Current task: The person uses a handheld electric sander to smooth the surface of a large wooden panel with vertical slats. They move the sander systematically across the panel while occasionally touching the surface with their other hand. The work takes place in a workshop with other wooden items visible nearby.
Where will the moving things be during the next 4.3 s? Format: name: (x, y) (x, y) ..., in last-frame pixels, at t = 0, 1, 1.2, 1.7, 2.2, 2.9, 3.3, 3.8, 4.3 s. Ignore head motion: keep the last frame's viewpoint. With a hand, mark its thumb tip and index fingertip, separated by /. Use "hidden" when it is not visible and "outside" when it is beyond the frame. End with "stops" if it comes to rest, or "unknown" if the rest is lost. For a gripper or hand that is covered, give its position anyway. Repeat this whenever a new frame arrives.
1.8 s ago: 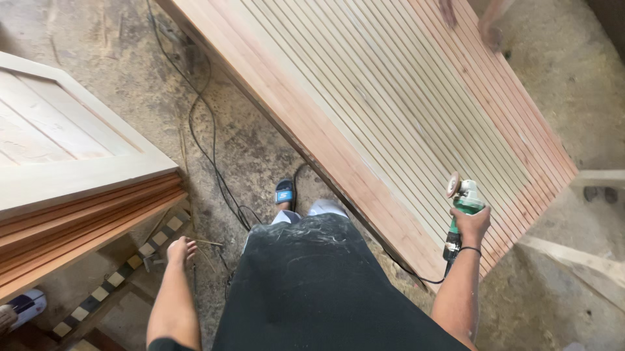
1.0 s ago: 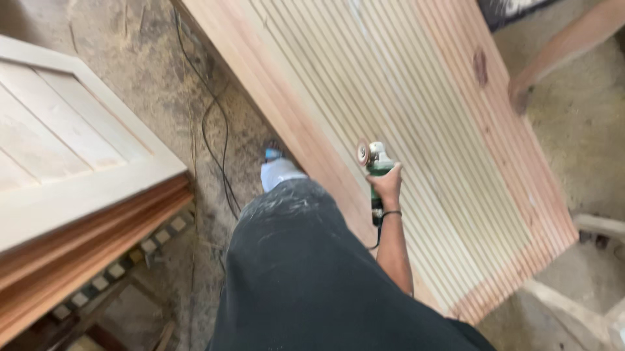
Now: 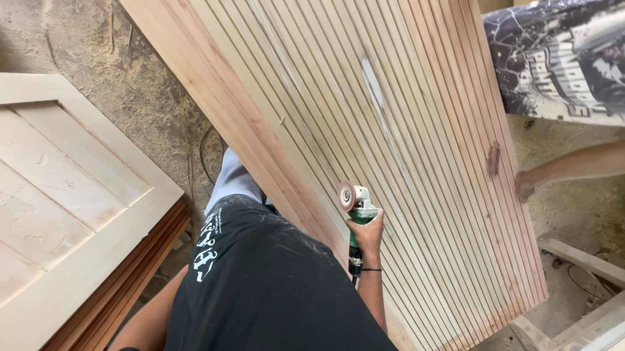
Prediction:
green corded handheld sander: (360, 220) outside outside outside outside outside outside (279, 4) (303, 51)
left hand: (198, 226)/(200, 232) (206, 37)/(181, 10) stops
right hand: (348, 220)/(369, 211) outside outside outside outside outside outside (264, 15)/outside (293, 60)/(314, 30)

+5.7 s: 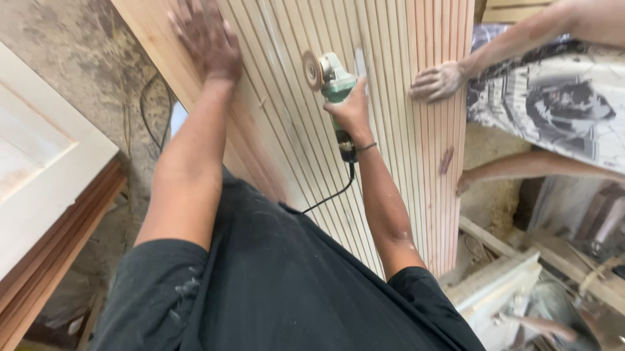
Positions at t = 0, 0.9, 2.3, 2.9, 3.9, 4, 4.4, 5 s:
green corded handheld sander: (339, 94) outside outside outside outside outside (301, 14) (314, 52)
right hand: (325, 105)/(351, 82) outside outside outside outside outside (288, 26)/outside (302, 62)/(331, 35)

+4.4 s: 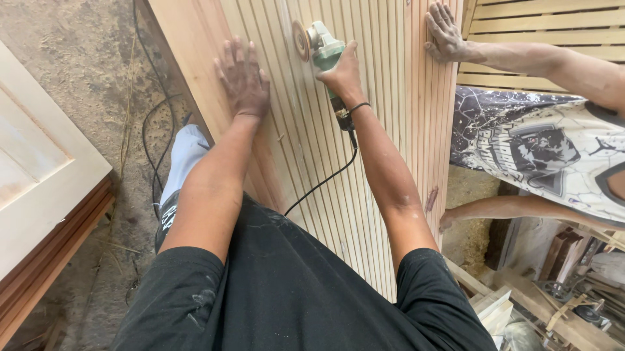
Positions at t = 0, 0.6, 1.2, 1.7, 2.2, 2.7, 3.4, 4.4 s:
green corded handheld sander: (329, 62) (336, 94) (341, 131) (346, 159) (348, 188) (355, 217) (358, 244) (284, 36)
left hand: (262, 73)/(250, 42) (264, 74)/(252, 42) (263, 77)/(254, 46) (265, 91)/(257, 61) (277, 135)/(271, 108) (281, 164)/(279, 139) (288, 224)/(292, 216) (227, 73)/outside
right hand: (317, 71)/(344, 47) (325, 101)/(352, 81) (332, 138)/(360, 115) (338, 167)/(362, 146) (346, 197)/(370, 173) (350, 226)/(372, 205) (349, 249)/(370, 237) (272, 45)/(304, 16)

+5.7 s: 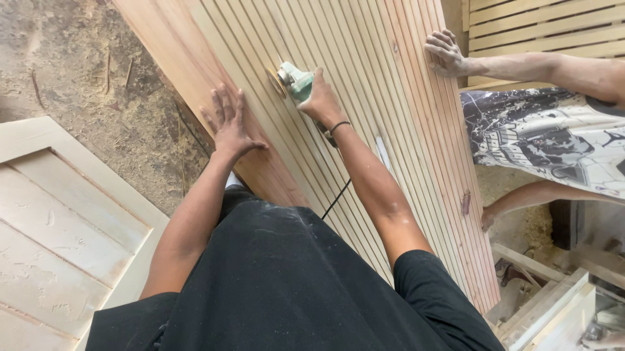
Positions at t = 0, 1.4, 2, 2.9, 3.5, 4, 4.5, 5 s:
green corded handheld sander: (303, 93) (363, 202) (378, 236) (373, 259) (293, 219) (294, 173) (229, 150) (189, 115)
left hand: (268, 151)/(239, 91) (298, 199)/(295, 151) (306, 222)/(306, 178) (308, 219)/(308, 175) (226, 165)/(254, 149) (185, 42)/(196, 11) outside outside
right hand: (299, 102)/(317, 70) (361, 213)/(374, 187) (377, 246)/(388, 226) (367, 259)/(369, 251) (296, 211)/(303, 208) (294, 165)/(297, 168) (233, 131)/(269, 166) (193, 107)/(198, 120)

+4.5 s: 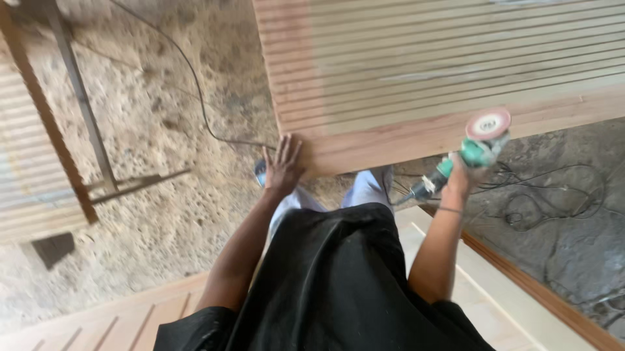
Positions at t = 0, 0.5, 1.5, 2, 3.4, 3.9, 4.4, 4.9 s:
green corded handheld sander: (467, 158) (421, 170) (393, 144) (374, 114) (521, 68) (514, 66) (482, 70) (449, 77)
left hand: (307, 159)/(300, 130) (300, 170)/(305, 140) (316, 115)/(326, 100) (385, 15)/(402, 2) outside stops
right hand: (454, 149)/(498, 135) (419, 166)/(425, 166) (387, 138)/(399, 137) (372, 103)/(388, 116) (519, 57)/(535, 87) (509, 55)/(525, 86) (478, 58)/(496, 93) (446, 63)/(466, 98)

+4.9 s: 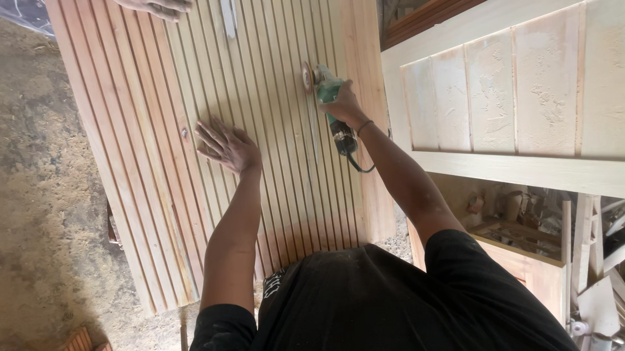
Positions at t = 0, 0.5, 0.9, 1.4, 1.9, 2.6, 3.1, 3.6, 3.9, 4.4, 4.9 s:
green corded handheld sander: (331, 98) (336, 134) (339, 158) (346, 190) (357, 206) (328, 19) (325, 9) (326, 13) (333, 24) (338, 70) (341, 95)
right hand: (320, 106)/(352, 78) (327, 141)/(357, 113) (331, 165)/(354, 141) (338, 198)/(359, 173) (350, 216)/(362, 192) (318, 19)/(328, 6) (317, 10)/outside (318, 17)/(324, 5) (323, 32)/(342, 4) (330, 78)/(357, 48) (333, 103)/(354, 79)

